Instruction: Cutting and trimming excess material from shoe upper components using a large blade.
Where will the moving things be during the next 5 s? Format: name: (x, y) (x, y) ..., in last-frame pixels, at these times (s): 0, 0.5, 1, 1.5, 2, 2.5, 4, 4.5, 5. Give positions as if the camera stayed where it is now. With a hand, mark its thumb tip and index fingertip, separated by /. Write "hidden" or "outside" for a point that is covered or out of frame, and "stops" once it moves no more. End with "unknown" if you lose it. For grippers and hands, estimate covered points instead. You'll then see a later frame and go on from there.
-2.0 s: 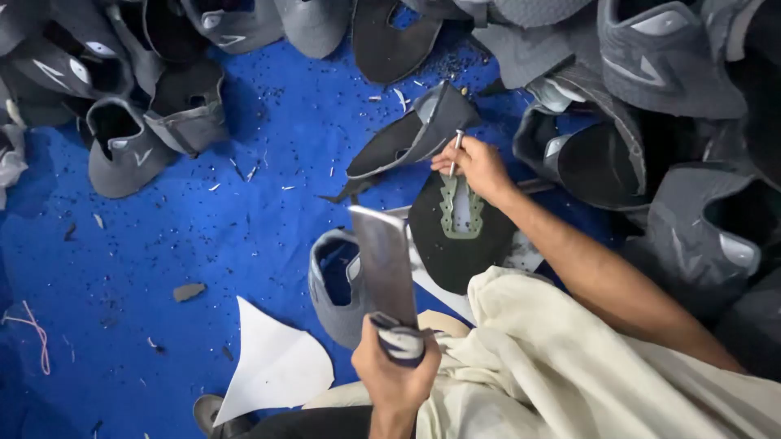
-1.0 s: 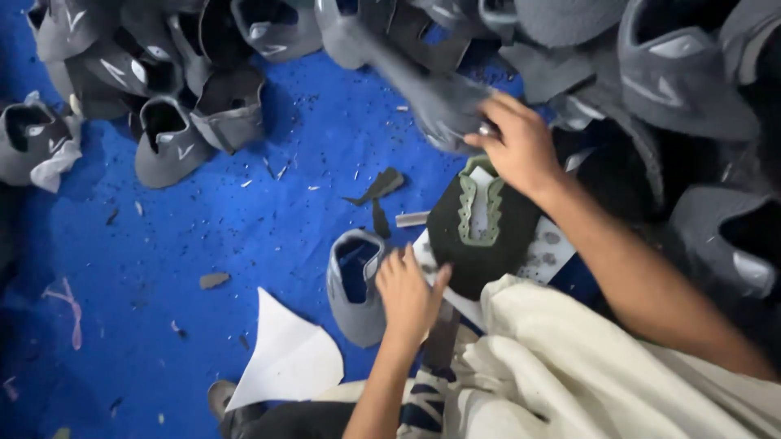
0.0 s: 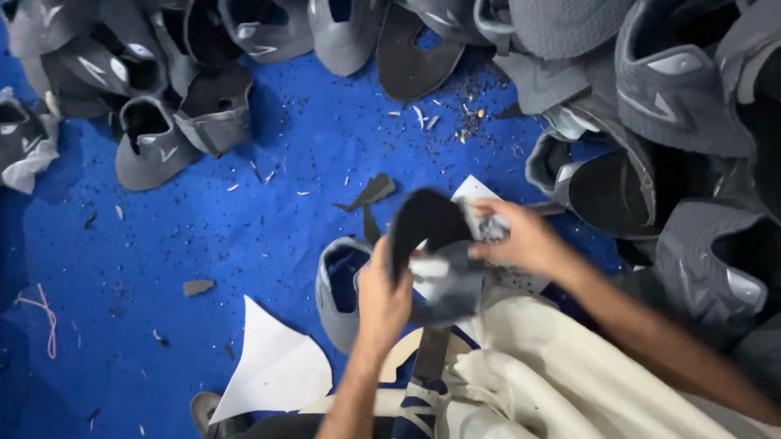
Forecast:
flat steel blade with wrapped handle: (427, 368) (427, 368) (420, 372) (415, 375) (463, 305) (267, 393) (455, 278) (473, 247) (354, 336)
small metal hole punch: (491, 228) (506, 221) (519, 215) (485, 226) (483, 252) (483, 206) (497, 187) (479, 202) (461, 216)
grey shoe upper: (436, 256) (479, 234) stops
left hand: (405, 266)/(400, 235) (443, 284)/(464, 258) (461, 346)/(462, 315) outside/(391, 399) (458, 341)/(442, 336) (457, 384)/(412, 366) (467, 337)/(445, 321) (473, 312)/(443, 295) (423, 395)/(387, 385)
right hand: (472, 252)/(473, 208) (534, 273)/(503, 237) (510, 230)/(509, 224) (479, 225)/(475, 230) (480, 251)/(466, 241) (477, 214)/(473, 220) (488, 190)/(481, 198) (478, 206)/(473, 199) (453, 217)/(448, 224)

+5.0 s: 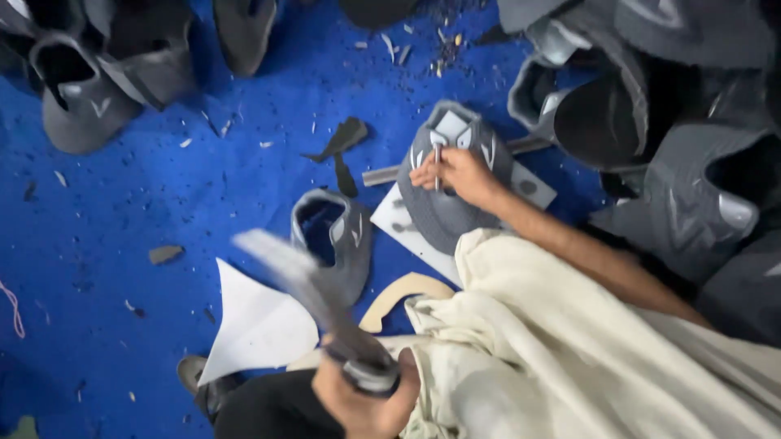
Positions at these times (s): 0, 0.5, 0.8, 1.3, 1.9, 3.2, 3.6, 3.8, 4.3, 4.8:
flat steel blade with wrapped handle: (317, 305) (399, 245) (359, 392) (347, 384) (418, 212) (412, 335) stops
small metal hole punch: (438, 166) (444, 158) (437, 171) (438, 149) hidden (525, 132) (496, 161) hidden hidden hidden
grey shoe upper: (453, 180) (453, 180) (453, 180) (453, 180) (453, 180) (452, 141) hidden hidden hidden hidden
grey shoe upper: (333, 240) (333, 240) (333, 240) (333, 240) (333, 240) (333, 240) (331, 235) (373, 260) (463, 91) (459, 175)
left hand: (404, 355)/(365, 349) (433, 310)/(406, 291) (417, 306)/(393, 306) (404, 293)/(388, 295) (429, 276)/(404, 264) (423, 135)/(395, 126) (357, 258)/(331, 237) (371, 244)/(364, 240) (428, 106)/(439, 65) (440, 242)/(458, 209)
right hand: (430, 167)/(425, 176) (439, 166)/(434, 173) (432, 171)/(428, 174) (436, 151)/(430, 155) (431, 159)/(425, 152) (498, 139)/(497, 131) (476, 171)/(464, 163) (441, 260)/(413, 205) (479, 83)/(478, 45) (503, 240)/(480, 199)

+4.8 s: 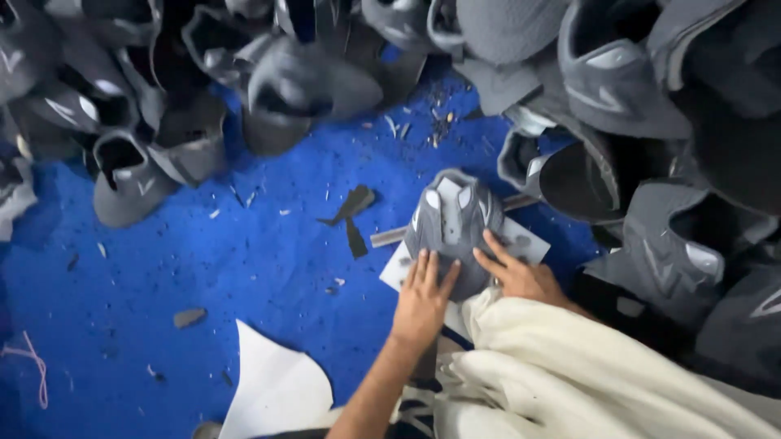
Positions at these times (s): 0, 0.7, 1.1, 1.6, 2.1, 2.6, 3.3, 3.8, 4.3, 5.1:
flat steel blade with wrapped handle: (423, 376) (423, 376) (423, 376) (423, 376) hidden hidden (412, 361) (410, 321) (425, 295) (400, 291)
small metal hole punch: hidden (528, 219) hidden hidden hidden hidden (465, 216) (455, 225) (471, 201) (459, 191)
grey shoe upper: (455, 229) (439, 211) (440, 211) (452, 233) (442, 222) (441, 229) stops
left hand: (441, 292)/(456, 261) (413, 268)/(392, 244) (413, 249)/(416, 215) (432, 293)/(449, 265) (452, 294)/(450, 273) (451, 296)/(449, 273) (426, 423)/(385, 377) (435, 419)/(391, 361) (439, 354)/(415, 345) (429, 348)/(404, 340)
right hand: (502, 288)/(476, 250) (519, 218)/(517, 205) (479, 215)/(450, 179) (496, 267)/(474, 244) (486, 272)/(464, 240) (489, 265)/(469, 244) (457, 221)/(454, 218) (458, 229)/(448, 224) (466, 201)/(458, 206) (454, 188)/(450, 194)

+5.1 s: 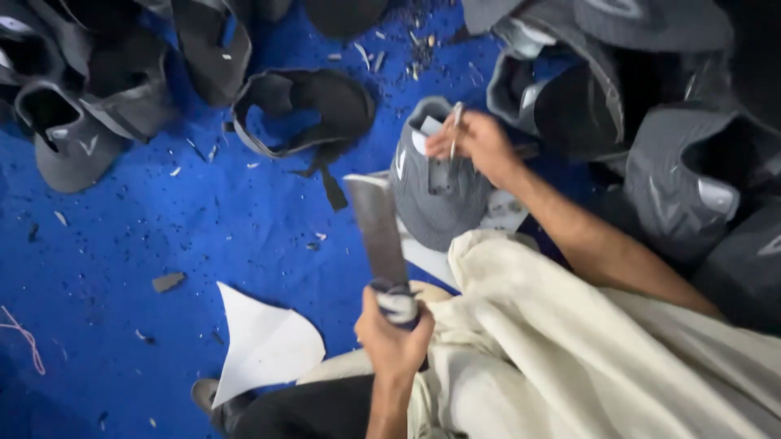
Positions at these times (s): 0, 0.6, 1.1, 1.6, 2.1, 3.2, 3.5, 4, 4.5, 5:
flat steel blade with wrapped handle: (382, 248) (391, 229) (423, 218) (318, 398) (373, 269) (403, 223) (322, 395) (267, 390) (317, 255) (397, 293)
small metal hole punch: (455, 129) (457, 114) (456, 137) (443, 124) (432, 163) (427, 146) (426, 141) (425, 129) (434, 109) (471, 120)
left hand: (423, 301)/(397, 294) (433, 288)/(406, 278) (441, 273)/(417, 247) (399, 323)/(352, 314) (416, 317)/(390, 312) (425, 285)/(397, 273) (405, 302)/(363, 296) (408, 300)/(342, 296) (405, 306)/(367, 309) (413, 353)/(391, 326)
right hand: (450, 127)/(445, 134) (452, 122)/(448, 134) (444, 139)/(438, 139) (449, 124)/(436, 122) (423, 165)/(421, 167) (429, 175)/(415, 165) (420, 150)/(415, 152) (422, 129)/(416, 133) (425, 105)/(424, 114) (491, 87)/(481, 96)

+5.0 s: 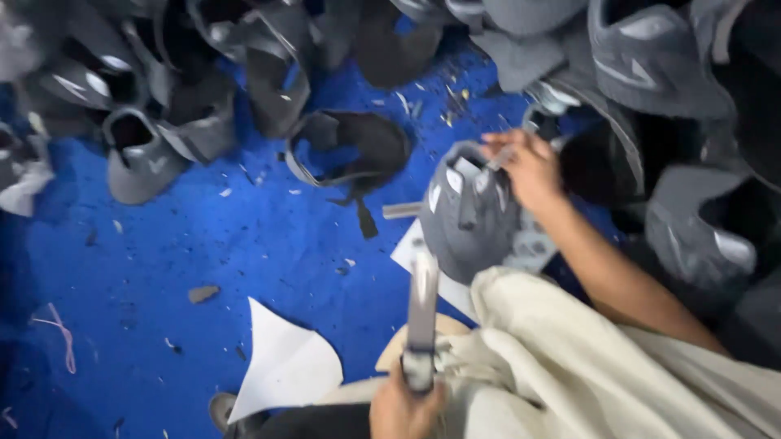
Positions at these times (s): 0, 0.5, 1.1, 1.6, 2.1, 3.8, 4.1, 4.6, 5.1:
flat steel blade with wrapped handle: (421, 320) (429, 348) stops
small metal hole punch: (495, 163) (548, 160) hidden hidden hidden (511, 190) (510, 196) (508, 188) hidden
grey shoe upper: (470, 213) (362, 102) hidden hidden hidden hidden hidden hidden hidden
grey shoe upper with black lining: (347, 149) (399, 168) (479, 196) (461, 155) (468, 211) (499, 211) (499, 211) (499, 211) (473, 213)
grey shoe upper with black lining: hidden hidden hidden hidden hidden (452, 333) (459, 294) (433, 202) (409, 68)
left hand: (433, 382)/(412, 354) (386, 152)/(354, 137) (498, 290)/(493, 268) (422, 191)/(436, 158) (473, 292)/(479, 262) unknown
right hand: (515, 136)/(505, 143) (534, 162)/(526, 160) (501, 240)/(491, 224) (495, 133)/(470, 112) (514, 265)/(494, 236) (510, 187)/(500, 191) (502, 190)/(491, 194) (504, 194)/(493, 198) (517, 197)/(529, 180)

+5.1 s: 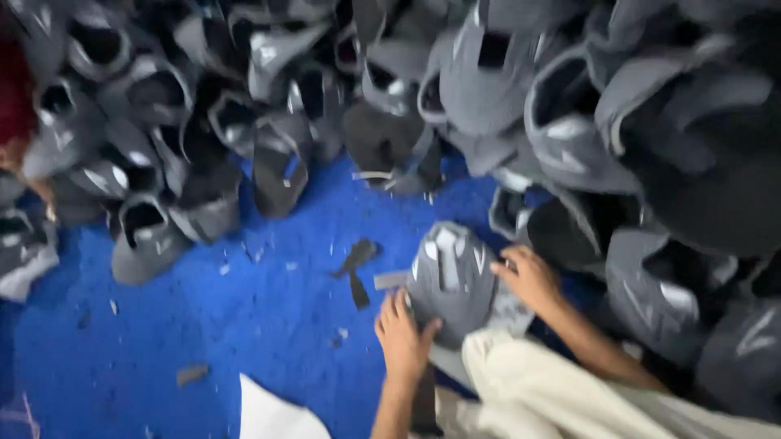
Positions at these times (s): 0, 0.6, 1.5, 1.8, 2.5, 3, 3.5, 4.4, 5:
flat steel blade with wrapped handle: (423, 402) (423, 402) (423, 402) (423, 402) (423, 402) (423, 402) (423, 402) (413, 399) (355, 355)
small metal hole punch: hidden hidden hidden hidden hidden (507, 331) (542, 338) (465, 270) (454, 282)
left hand: (441, 327)/(399, 289) (434, 316)/(402, 290) (446, 350)/(456, 326) (460, 365)/(459, 332) (465, 369)/(469, 336) (466, 358)/(466, 350) (464, 358)/(463, 345) outside/(413, 417) outside/(359, 434)
right hand: (495, 269)/(504, 253) (495, 275)/(504, 262) (505, 349)/(478, 314) (501, 341)/(481, 315) (500, 354)/(489, 338) (500, 342)/(503, 335) (535, 345)/(529, 335) (458, 270)/(455, 268) (451, 289)/(439, 278)

